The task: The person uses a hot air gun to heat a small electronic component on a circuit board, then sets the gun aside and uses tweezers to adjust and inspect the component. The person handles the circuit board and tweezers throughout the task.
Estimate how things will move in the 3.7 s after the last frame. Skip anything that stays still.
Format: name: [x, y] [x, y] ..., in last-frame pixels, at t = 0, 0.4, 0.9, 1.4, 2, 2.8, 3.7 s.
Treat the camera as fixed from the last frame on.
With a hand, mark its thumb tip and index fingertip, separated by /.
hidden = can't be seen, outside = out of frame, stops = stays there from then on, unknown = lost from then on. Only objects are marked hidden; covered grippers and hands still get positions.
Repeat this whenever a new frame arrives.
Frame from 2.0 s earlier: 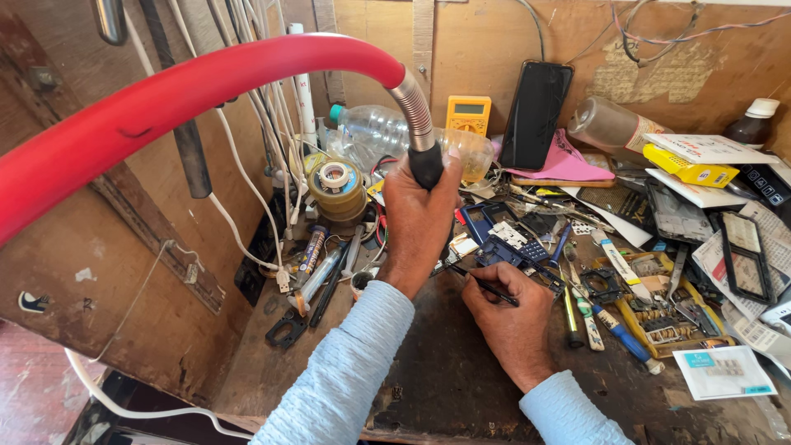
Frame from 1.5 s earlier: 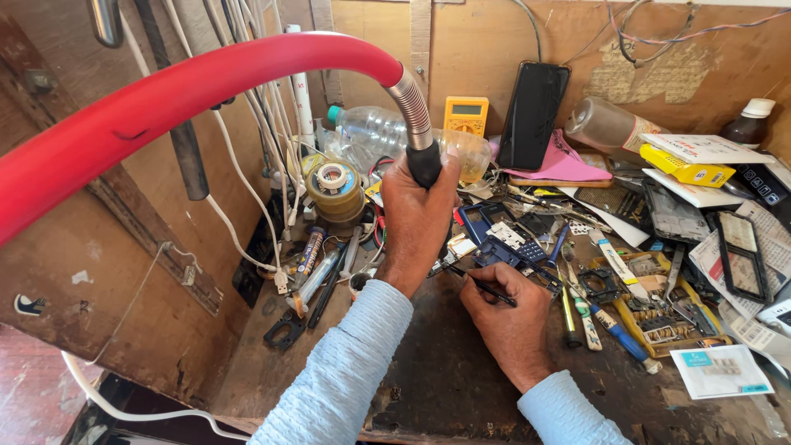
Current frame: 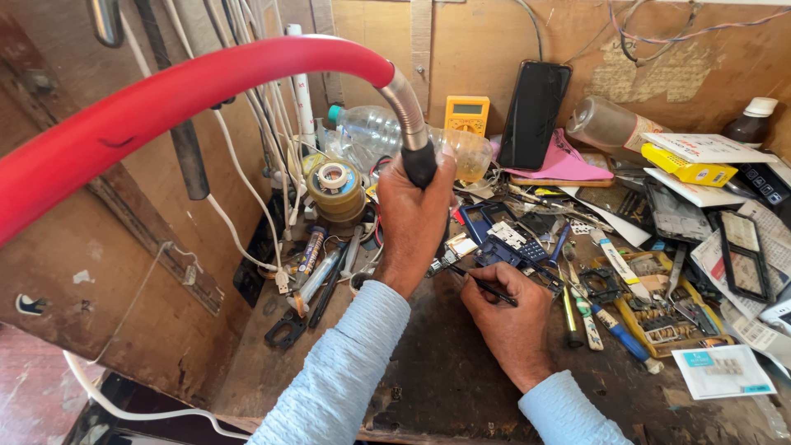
hot air gun with red hose: [419, 164] [417, 164] [414, 170] [404, 197] [406, 218] [450, 242] [497, 298]
black tweezers: [486, 287] [487, 287] [491, 292] [550, 321] [638, 331] hidden [619, 340]
left hand: [453, 153]/[451, 170] [450, 151]/[449, 166] [447, 157]/[442, 177] [443, 181]/[442, 206] [441, 184]/[444, 201] [480, 217]/[475, 194] [509, 369]/[451, 298]
right hand: [468, 280]/[472, 275] [468, 281]/[471, 276] [472, 284]/[477, 279] [514, 303]/[519, 296] [605, 311]/[618, 304] [580, 310]/[589, 305] [520, 301]/[502, 307]

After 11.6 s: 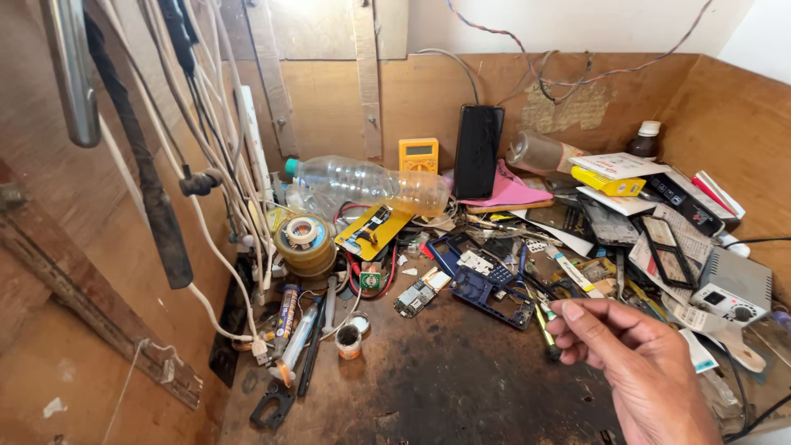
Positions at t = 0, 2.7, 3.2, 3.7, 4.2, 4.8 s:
right hand: [578, 314]/[562, 309] [569, 317]/[552, 314] [603, 292]/[585, 281] [627, 257]/[617, 239] [564, 221]/[580, 174] [546, 260]/[548, 236]

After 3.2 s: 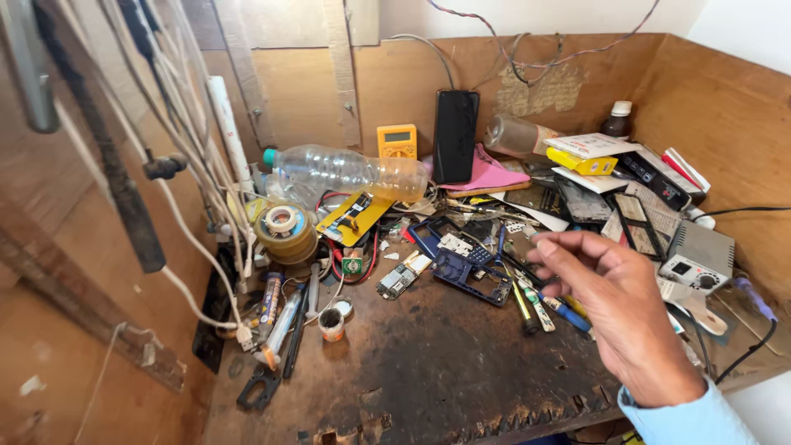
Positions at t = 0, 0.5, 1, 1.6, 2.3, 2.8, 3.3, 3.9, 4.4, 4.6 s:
small phone circuit board: [404, 274] [404, 274] [404, 274] [404, 274] [404, 274] [418, 263] [415, 261] [454, 274] [452, 288] [448, 290]
dark blue phone back housing: [472, 278] [472, 278] [472, 278] [472, 278] [463, 271] [462, 271] [459, 280] [472, 301] [451, 305] [452, 305]
right hand: [552, 251]/[539, 243] [577, 219]/[570, 204] [522, 190]/[539, 145] [510, 229]/[513, 207] [491, 280]/[499, 242] [482, 284]/[495, 248] [480, 293]/[496, 263] [481, 299]/[484, 275] [494, 282]/[500, 261] [474, 290]/[467, 261]

